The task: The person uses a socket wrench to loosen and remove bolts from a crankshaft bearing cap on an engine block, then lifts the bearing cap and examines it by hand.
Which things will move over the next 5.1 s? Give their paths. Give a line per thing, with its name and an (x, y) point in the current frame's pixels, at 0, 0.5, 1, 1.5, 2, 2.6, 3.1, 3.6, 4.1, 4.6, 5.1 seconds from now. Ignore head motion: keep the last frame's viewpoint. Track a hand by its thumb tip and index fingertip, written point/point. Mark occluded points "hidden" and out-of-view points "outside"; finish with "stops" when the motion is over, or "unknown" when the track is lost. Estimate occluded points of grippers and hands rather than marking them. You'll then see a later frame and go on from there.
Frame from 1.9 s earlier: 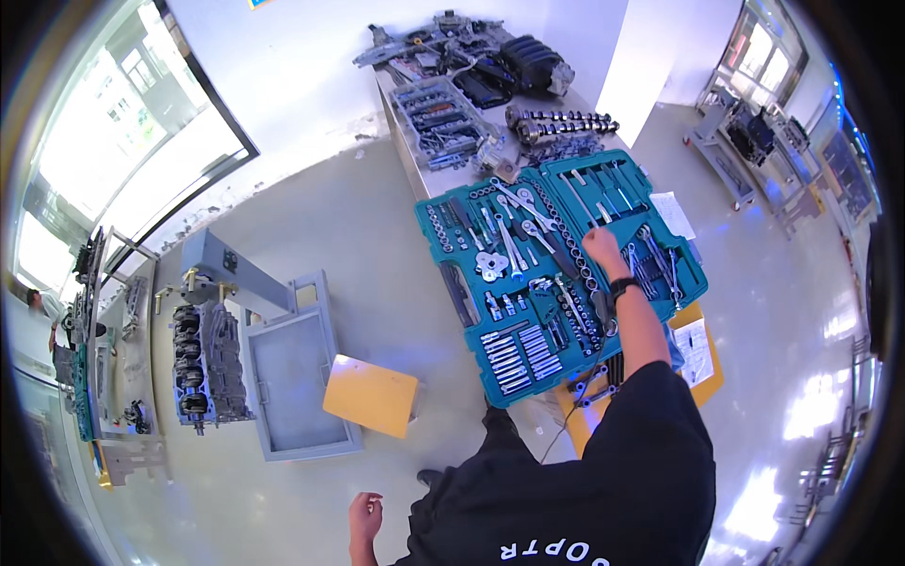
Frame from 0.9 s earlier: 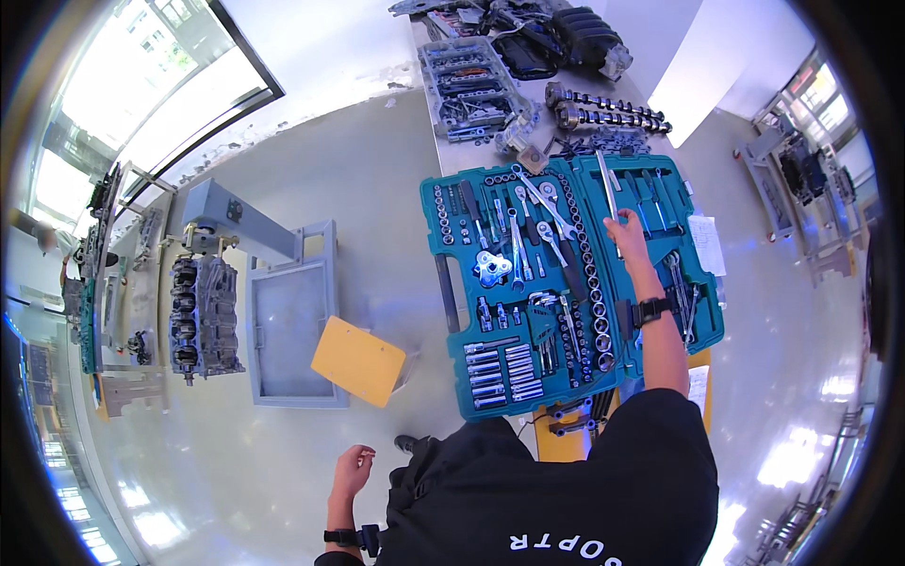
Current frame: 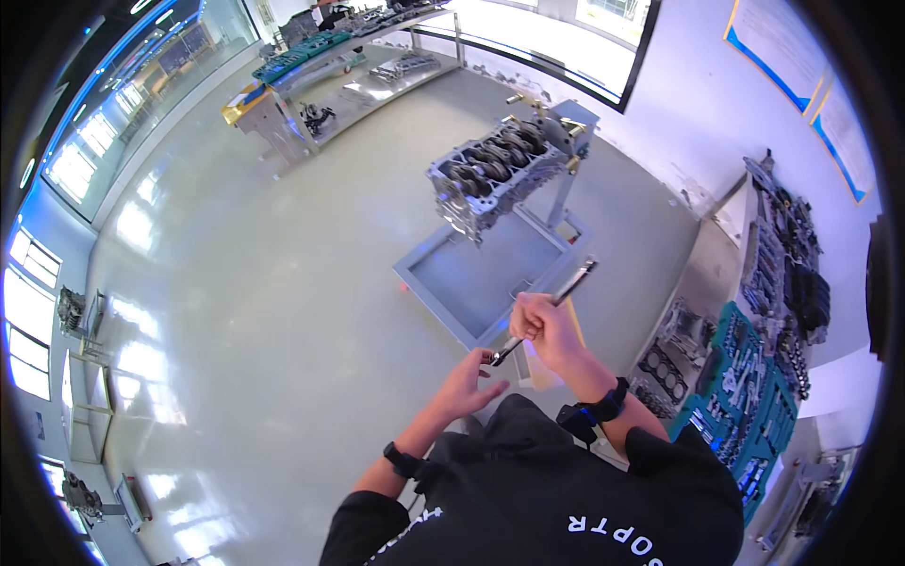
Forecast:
long chrome socket extension bar: (544, 311) (412, 215) (428, 146) (424, 125) (472, 137) (475, 114) (494, 108) (473, 89) (493, 105) (528, 100) (508, 115)
left hand: (495, 378)/(494, 359) (394, 217)/(382, 229) (381, 122)/(374, 125) (341, 93)/(338, 95) (351, 79)/(349, 82) (465, 71)/(465, 73) (487, 79)/(488, 81) (510, 63)/(513, 68) (486, 79)/(482, 83) (476, 97)/(477, 98) (480, 97)/(482, 97)
right hand: (544, 289)/(559, 317) (409, 143)/(420, 160) (442, 91)/(438, 101) (416, 81)/(403, 87) (459, 107)/(449, 107) (479, 88)/(468, 87) (507, 87)/(496, 84) (480, 59)/(491, 69) (502, 57)/(501, 65) (534, 59)/(524, 64) (529, 83)/(517, 83)

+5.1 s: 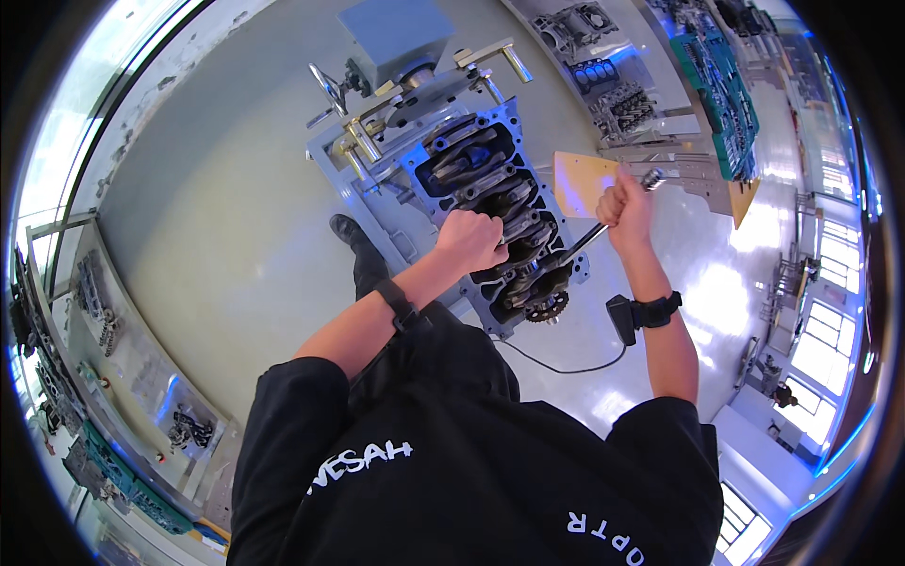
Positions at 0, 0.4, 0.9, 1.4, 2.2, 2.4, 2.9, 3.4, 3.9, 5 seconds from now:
long chrome socket extension bar: (608, 222) (589, 165) (569, 185) (591, 188) (608, 265) (612, 287) (632, 289) (630, 281) (637, 296) (518, 311)
left hand: (502, 247)/(484, 236) (496, 245)/(480, 237) (496, 248)/(479, 241) (495, 248)/(478, 239) (537, 245)/(518, 231) (549, 243)/(527, 226) (549, 243)/(528, 229) (551, 245)/(531, 232) (553, 249)/(533, 233) (534, 265)/(531, 286)
right hand: (625, 162)/(631, 196) (599, 122)/(604, 160) (565, 139)/(583, 173) (604, 157)/(612, 190) (647, 281)/(635, 292) (641, 303)/(629, 312) (659, 304)/(645, 312) (655, 292)/(642, 302) (661, 301)/(646, 312) (502, 329)/(525, 321)

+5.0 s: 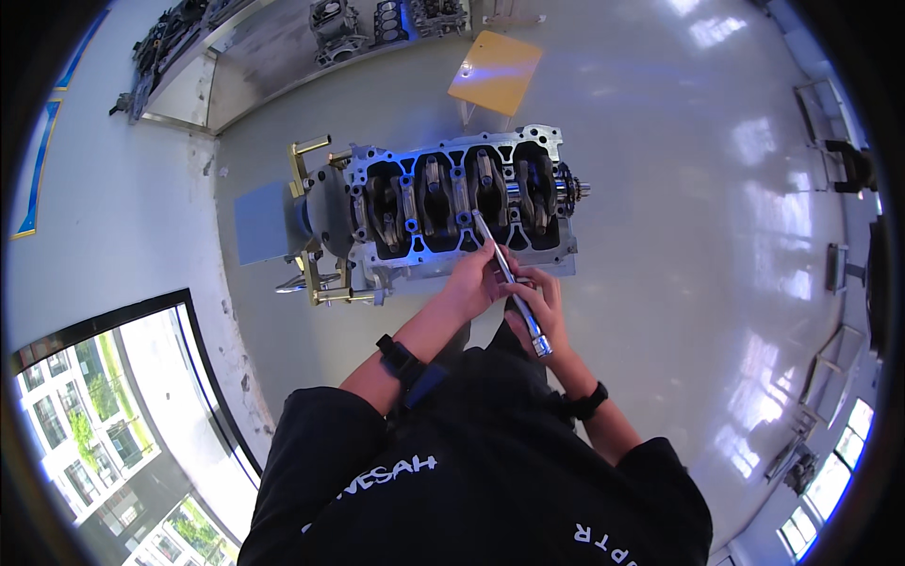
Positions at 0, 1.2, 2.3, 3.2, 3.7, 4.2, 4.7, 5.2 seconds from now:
long chrome socket extension bar: (512, 283) (479, 285) (485, 337) (461, 278) (465, 275) (462, 273) (466, 274) (470, 271)
left hand: (487, 237)/(505, 250) (471, 263)/(491, 279) (476, 328)/(473, 316) (471, 281)/(470, 297) (473, 278)/(472, 296) (471, 276)/(469, 293) (472, 279)/(471, 296) (467, 287)/(464, 293)
right hand: (511, 313)/(513, 293) (486, 309)/(480, 328) (506, 345)/(509, 335) (459, 317)/(467, 334) (459, 314)/(467, 333) (458, 305)/(465, 319) stops

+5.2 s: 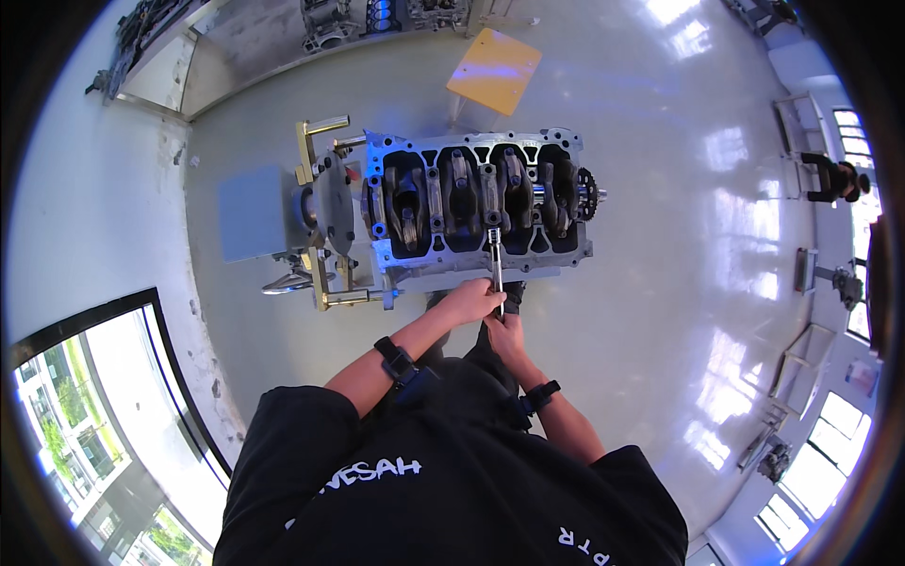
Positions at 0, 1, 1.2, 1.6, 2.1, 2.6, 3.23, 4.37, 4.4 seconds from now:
long chrome socket extension bar: (498, 275) (513, 278) (540, 309) (667, 371) (726, 305) (753, 199) hidden outside outside
left hand: (502, 292)/(495, 298) (539, 325)/(537, 319) (568, 350)/(570, 341) (673, 376)/(667, 368) (725, 307)/(720, 302) (757, 205)/(752, 202) (692, 133)/(683, 141) outside outside
right hand: (486, 312)/(492, 328) (508, 308)/(505, 310) (543, 336)/(540, 332) (669, 385)/(667, 381) (733, 326)/(730, 324) (763, 216)/(759, 218) (737, 79)/(736, 83) outside outside

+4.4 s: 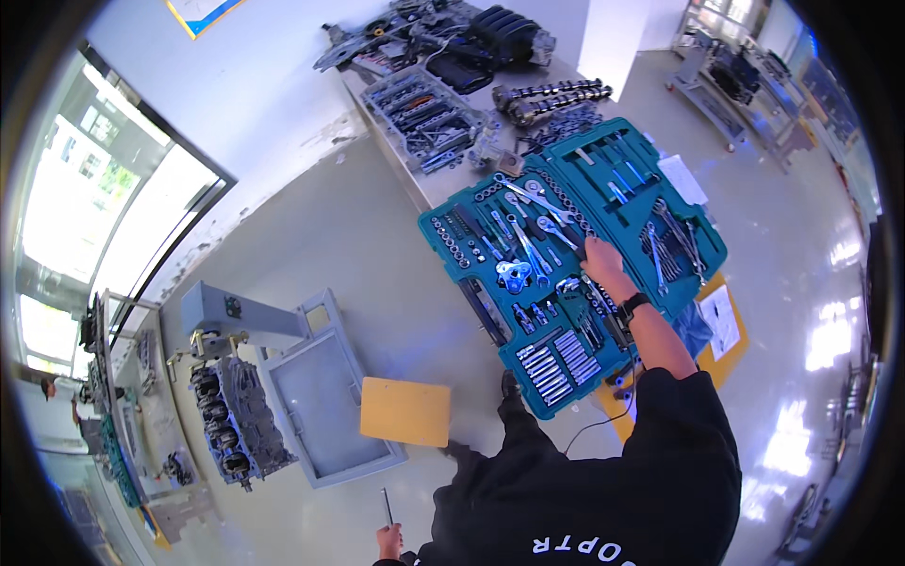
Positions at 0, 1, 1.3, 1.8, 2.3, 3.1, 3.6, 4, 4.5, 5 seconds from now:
long chrome socket extension bar: (389, 521) outside outside outside outside (149, 456) (155, 446) (171, 441) stops
ratchet wrench with black grip: (573, 245) outside outside outside (157, 556) (139, 456) (166, 477) (164, 457) (168, 448) (171, 453)
left hand: (399, 524)/(395, 530) outside outside outside outside (147, 462)/(148, 463) (152, 444)/(154, 441) (167, 438)/(170, 438) (167, 432)/(167, 432) (172, 440)/(173, 438)
right hand: (584, 266)/(590, 247) outside outside outside (167, 565)/(158, 556) (140, 465)/(144, 471) (161, 471)/(163, 471) (162, 449)/(161, 445) (168, 442)/(168, 437) (170, 446)/(168, 442)

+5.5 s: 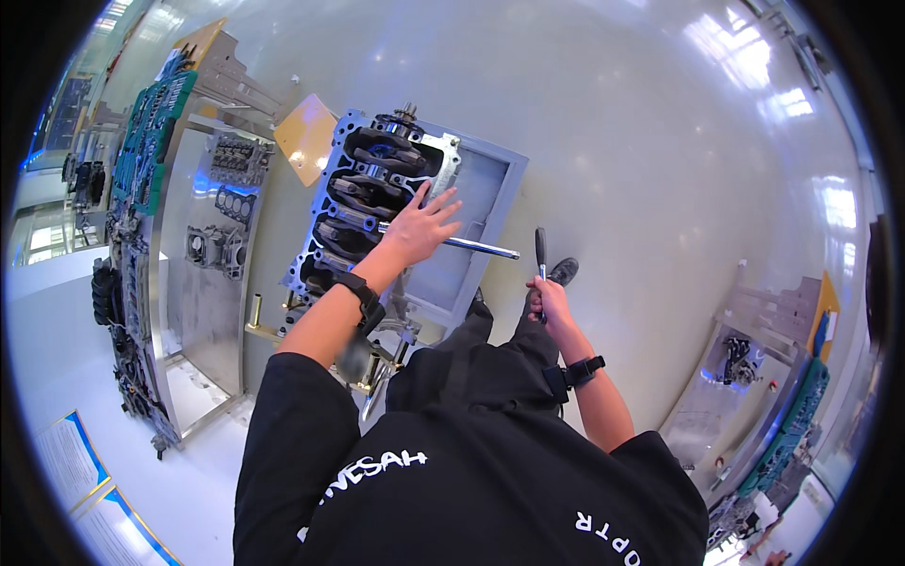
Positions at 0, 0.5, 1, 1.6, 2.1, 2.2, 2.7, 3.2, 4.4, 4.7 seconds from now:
ratchet wrench with black grip: (542, 273) (537, 274) (565, 313) (528, 300) (521, 301) (522, 304) (503, 316) (582, 339) (578, 347) (491, 318)
left hand: (442, 233)/(451, 228) (442, 239)/(446, 236) (441, 234)/(446, 233) (434, 240)/(433, 240) (429, 239)/(431, 237) (430, 238)/(431, 237) (429, 236)/(432, 236) (427, 241)/(427, 241) stops
right hand: (536, 273)/(529, 282) (536, 277)/(526, 282) (551, 309)/(552, 301) (536, 317)/(537, 302) (527, 322)/(522, 314) (530, 328)/(523, 316) (516, 334)/(508, 325) (581, 351)/(579, 348) (573, 357)/(569, 354) (506, 345)/(499, 340)

